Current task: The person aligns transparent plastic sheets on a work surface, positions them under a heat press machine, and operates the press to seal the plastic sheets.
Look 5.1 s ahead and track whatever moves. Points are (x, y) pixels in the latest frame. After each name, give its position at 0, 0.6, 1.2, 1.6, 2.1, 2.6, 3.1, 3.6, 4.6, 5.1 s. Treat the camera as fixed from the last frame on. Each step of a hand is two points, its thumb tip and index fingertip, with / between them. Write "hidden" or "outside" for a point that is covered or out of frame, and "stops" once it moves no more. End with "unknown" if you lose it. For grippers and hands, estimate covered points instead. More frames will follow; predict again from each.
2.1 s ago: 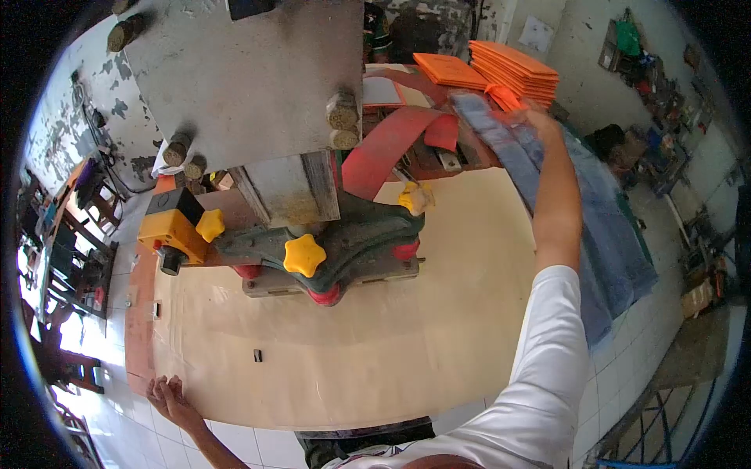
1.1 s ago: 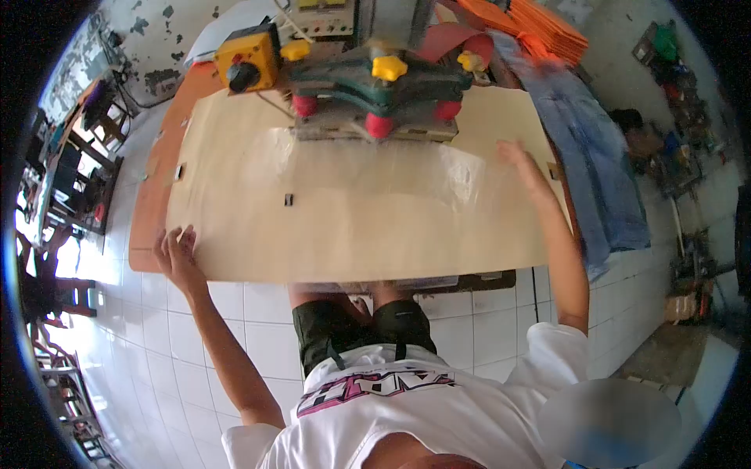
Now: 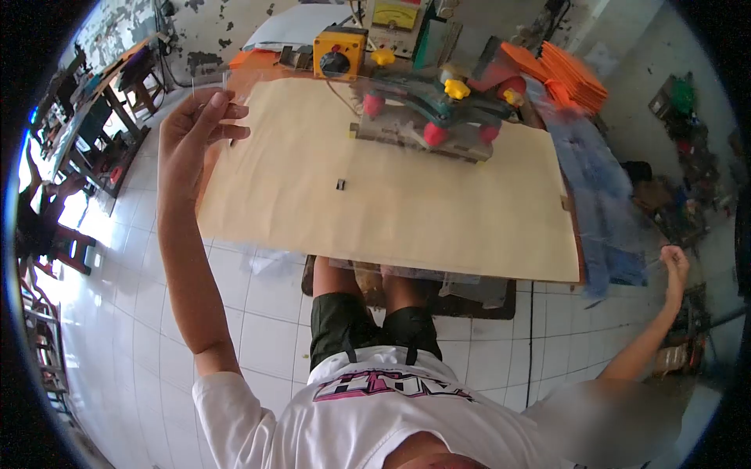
long transparent plastic sheet: (481, 147) (504, 140) (559, 169) (530, 128) (480, 143) (426, 196) (425, 184) (426, 185) (418, 183) (408, 183)
left hand: (219, 95)/(231, 96) (249, 77)/(264, 80) (341, 78)/(363, 93) (271, 71)/(282, 77) (140, 135)/(148, 138) (180, 150)/(178, 159) (214, 134)/(212, 141) (266, 151)/(257, 133) (284, 154)/(264, 138) (279, 151)/(265, 131)
right hand: (665, 248)/(664, 252) (685, 265)/(682, 264) (691, 282)/(690, 277) (697, 270)/(696, 266) (673, 222)/(667, 227) (591, 207)/(592, 216) (560, 195)/(564, 202) (544, 203)/(556, 197) (533, 209)/(550, 197) (532, 201)/(548, 192)

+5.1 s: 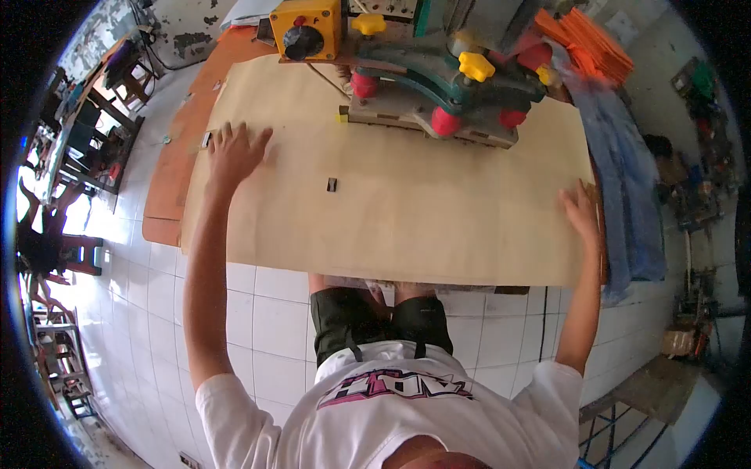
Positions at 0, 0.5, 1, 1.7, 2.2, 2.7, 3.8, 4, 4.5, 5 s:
left hand: (263, 143)/(245, 121) (276, 103)/(242, 99) (275, 106)/(238, 106) stops
right hand: (560, 190)/(577, 179) (549, 162)/(568, 157) (552, 164)/(570, 157) (551, 162)/(568, 155) (543, 152)/(566, 148) (540, 149)/(564, 145) (539, 152)/(563, 148) (539, 155)/(559, 148) (548, 163)/(566, 158) (549, 157)/(568, 151)

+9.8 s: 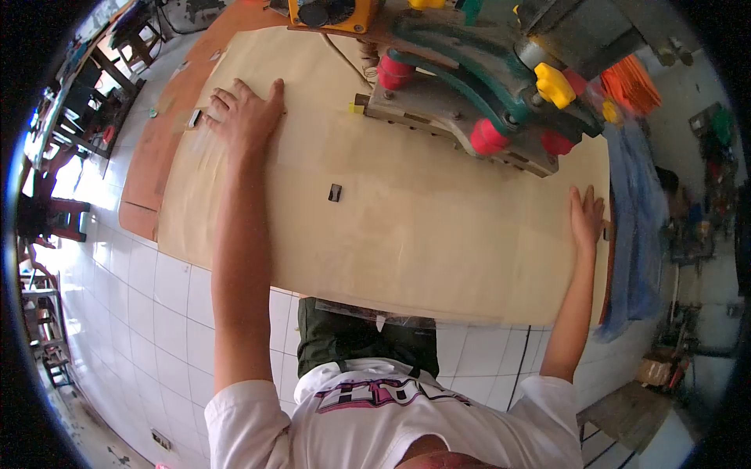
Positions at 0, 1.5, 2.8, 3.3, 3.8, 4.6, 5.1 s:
long transparent plastic sheet: (439, 185) (428, 171) (426, 166) (408, 165) (418, 162) stops
left hand: (277, 84)/(230, 81) (274, 84)/(228, 81) (269, 75)/(220, 74) (266, 74)/(220, 75) (251, 76)/(220, 78) (200, 132)/(199, 114) (203, 176)/(197, 155)

